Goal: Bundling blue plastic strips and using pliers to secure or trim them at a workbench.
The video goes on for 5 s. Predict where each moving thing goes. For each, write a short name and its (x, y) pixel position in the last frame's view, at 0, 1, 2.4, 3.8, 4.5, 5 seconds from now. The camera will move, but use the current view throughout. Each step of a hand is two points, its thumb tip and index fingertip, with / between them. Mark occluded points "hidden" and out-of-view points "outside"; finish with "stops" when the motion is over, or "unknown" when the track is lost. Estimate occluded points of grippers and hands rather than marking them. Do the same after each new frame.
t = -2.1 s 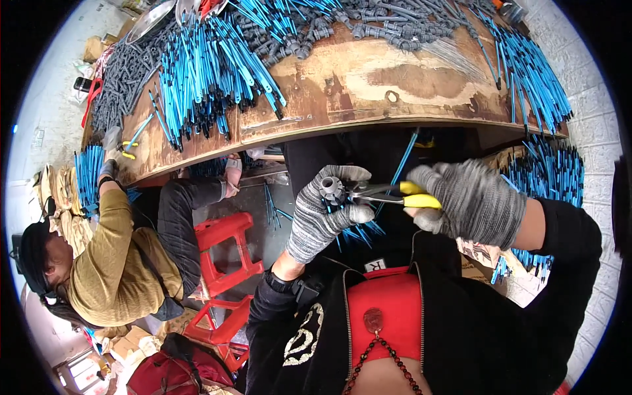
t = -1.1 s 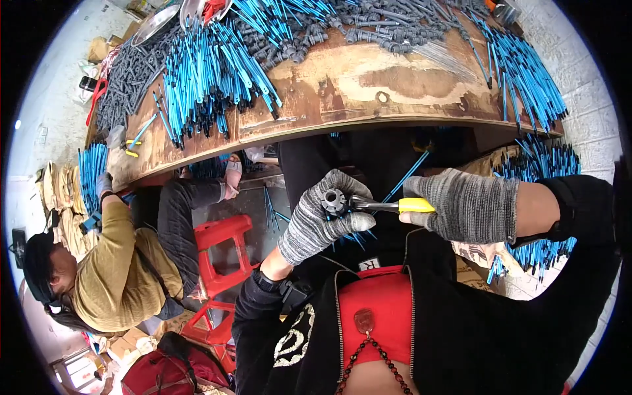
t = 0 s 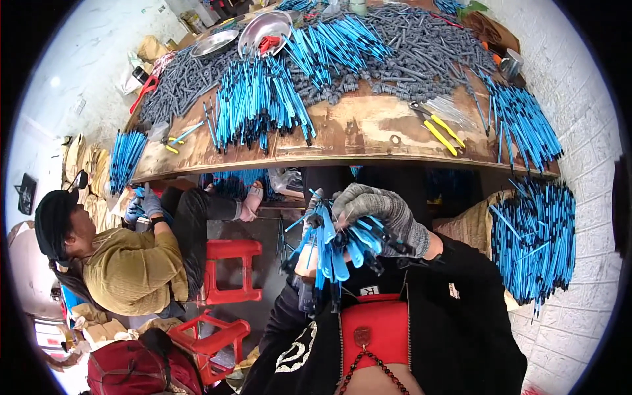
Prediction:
wired bundle of blue strips: (336, 242) (360, 271) (347, 234) (323, 218) (359, 268) (356, 241)
left hand: (314, 210)/(325, 205) (354, 277)/(356, 264) (345, 236)/(343, 229) (298, 194)/(306, 183) (354, 275)/(353, 258) (350, 240)/(349, 232)
right hand: (349, 254)/(341, 223) (373, 274)/(366, 252) (354, 237)/(352, 220) (403, 233)/(411, 188) (370, 272)/(361, 246) (365, 235)/(361, 231)

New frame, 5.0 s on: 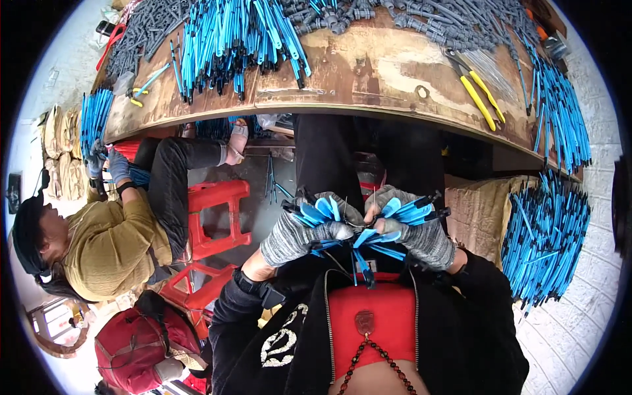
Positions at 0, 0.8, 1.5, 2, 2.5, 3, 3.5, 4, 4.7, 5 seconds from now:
wired bundle of blue strips: (359, 232) (363, 194) (326, 201) (343, 227) (364, 237) (380, 240) (377, 250) (376, 248) (359, 235) (373, 237)
gray notched plastic hub: hidden hidden hidden (383, 124) (370, 223) (391, 230) (385, 239) (385, 238) (359, 229) (375, 231)
left hand: (352, 234)/(352, 218) (348, 199)/(348, 188) (319, 215)/(327, 205) (339, 243)/(345, 226) (361, 248)/(371, 211) (372, 247)/(377, 224) (370, 256)/(372, 236) (366, 260)/(366, 214) (359, 249)/(359, 220) (371, 253)/(369, 225)
right hand: (372, 225)/(366, 215) (421, 200)/(414, 158) (359, 14)/(355, 11) (403, 117)/(397, 113) (381, 212)/(378, 214) (395, 215)/(389, 212) (392, 234)/(386, 221) (392, 230)/(384, 222) (409, 265)/(385, 209) (376, 247)/(382, 213)

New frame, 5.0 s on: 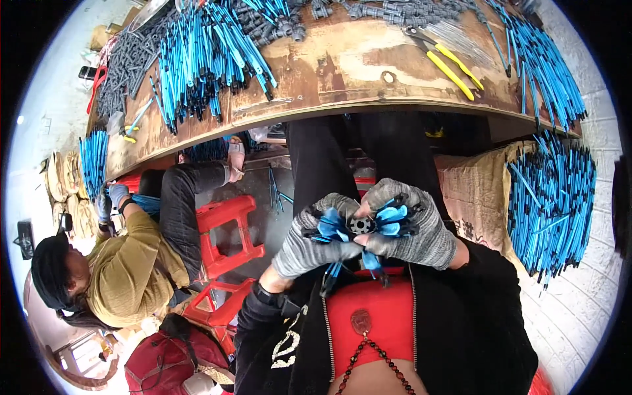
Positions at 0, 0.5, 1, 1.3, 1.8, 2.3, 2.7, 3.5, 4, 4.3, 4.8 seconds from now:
wired bundle of blue strips: (359, 232) (357, 249) (356, 253) (356, 258) (359, 261) (358, 233) (359, 179) (352, 188) (348, 223) (347, 217) (349, 205)
gray notched plastic hub: (360, 225) (359, 243) (359, 248) (361, 253) (361, 255) (361, 229) (358, 215) (351, 186) (346, 224) (344, 217) (346, 204)
left hand: (361, 248)/(355, 220) (335, 247)/(346, 234) (342, 249)/(347, 234) (339, 248)/(345, 235) (350, 253)/(350, 237) (351, 238)/(348, 214) (345, 213)/(337, 195) (360, 202)/(347, 175) (354, 238)/(349, 215) (356, 232)/(347, 210) (359, 220)/(356, 203)
right hand: (363, 241)/(363, 207) (362, 262)/(364, 233) (363, 267)/(363, 241) (367, 273)/(363, 244) (371, 271)/(363, 242) (361, 239)/(358, 208) (358, 178)/(365, 153) (410, 196)/(374, 151) (366, 229)/(365, 219) (367, 226)/(368, 210) (384, 211)/(383, 197)

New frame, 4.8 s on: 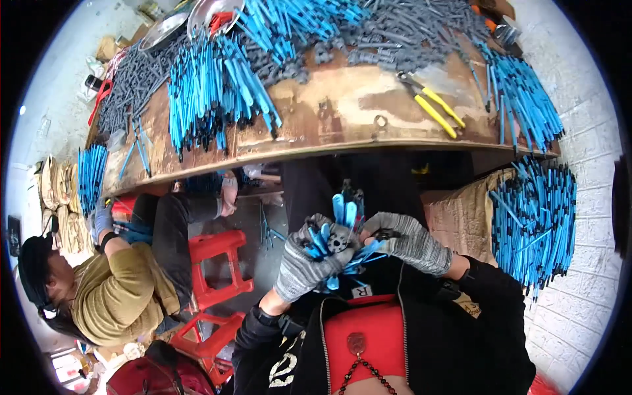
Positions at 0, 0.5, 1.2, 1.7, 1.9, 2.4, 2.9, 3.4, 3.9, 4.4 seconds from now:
yellow-handled pliers: (432, 103) (421, 112) (372, 261) (377, 262) (374, 257) (380, 276) (366, 269) (364, 261) (357, 255) (357, 262)
wired bundle of blue strips: (341, 242) (341, 237) (310, 268) (328, 267) (329, 263) (330, 265) (316, 254) (313, 256) (313, 262) (317, 265)
gray notched plastic hub: (338, 242) (325, 253) (307, 267) (325, 266) (326, 262) (328, 263) (313, 253) (311, 256) (311, 262) (314, 265)
left hand: (351, 255)/(347, 241) (350, 232)/(345, 222) (335, 283)/(328, 252) (350, 282)/(345, 250) (352, 277)/(344, 246) (351, 286)/(344, 250) (338, 274)/(328, 238) (337, 273)/(328, 242) (334, 278)/(329, 246) (338, 287)/(340, 254)
right hand: (372, 245)/(370, 234) (429, 127)/(440, 109) (375, 271)/(361, 257) (392, 261)/(371, 242) (389, 260)/(366, 242) (378, 281)/(367, 278) (363, 275)/(359, 279) (361, 272)/(361, 272) (369, 259)/(357, 244) (370, 268)/(350, 249)

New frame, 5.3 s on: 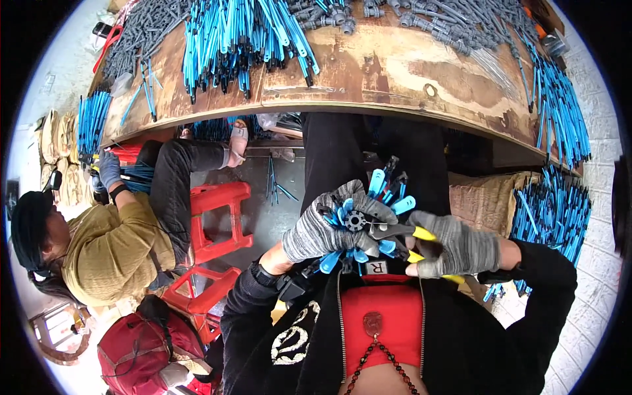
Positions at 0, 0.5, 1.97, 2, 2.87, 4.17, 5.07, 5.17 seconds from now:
yellow-handled pliers: (412, 242) (406, 208) (400, 230) (404, 235) (404, 252) (461, 94) (478, 103) (478, 103)
wired bundle of blue strips: (358, 223) (353, 207) (347, 218) (348, 218) (354, 240) outside hidden hidden
gray notched plastic hub: (354, 220) (348, 207) (342, 216) (345, 216) (353, 239) hidden hidden hidden
bunch of loose blue strips: hidden hidden hidden hidden hidden hidden (564, 103) (541, 62)
left hand: (376, 251)/(389, 214) (378, 239)/(386, 197) (365, 252)/(366, 220) (366, 252)/(367, 220) (366, 273)/(371, 243) outside (423, 166)/(440, 144) (413, 166)/(432, 146)
right hand: (418, 272)/(411, 240) (413, 244)/(412, 205) (405, 246)/(409, 243) (404, 250)/(408, 252) (394, 263)/(396, 258) (478, 130)/(473, 103) (548, 63)/(552, 59) (549, 45)/(552, 43)

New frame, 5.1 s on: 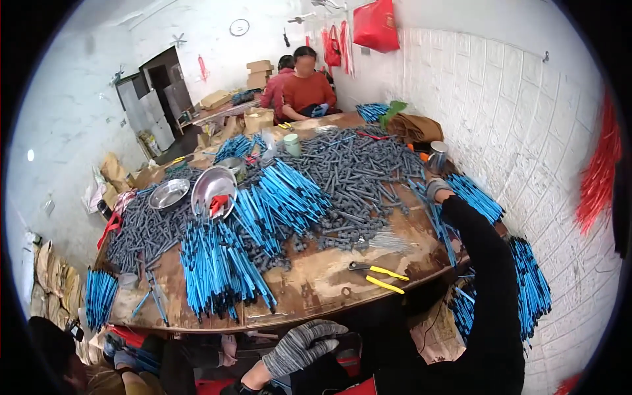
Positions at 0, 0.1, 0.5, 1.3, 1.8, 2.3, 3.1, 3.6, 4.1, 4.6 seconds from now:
bunch of loose blue strips: (427, 197) (393, 194) (356, 300) (358, 305) (338, 304) (350, 306) (349, 300) (359, 295) (356, 290) (350, 294)
left hand: (327, 344)/(332, 329) (323, 347)/(329, 332) (340, 287)/(335, 270) (353, 304)/(359, 302) (330, 281)/(333, 271) (345, 289)/(342, 281) (348, 281)/(349, 272) (355, 267)/(349, 259) (355, 275)/(359, 273) (342, 275)/(343, 267)
right hand: (399, 186)/(400, 178) (391, 174)/(392, 169) (357, 295)/(362, 284) (398, 235)/(402, 229) (413, 202)/(412, 201) (386, 265)/(385, 263) (402, 234)/(403, 227) (380, 271)/(382, 264) (389, 210)/(391, 207) (376, 186)/(376, 176)

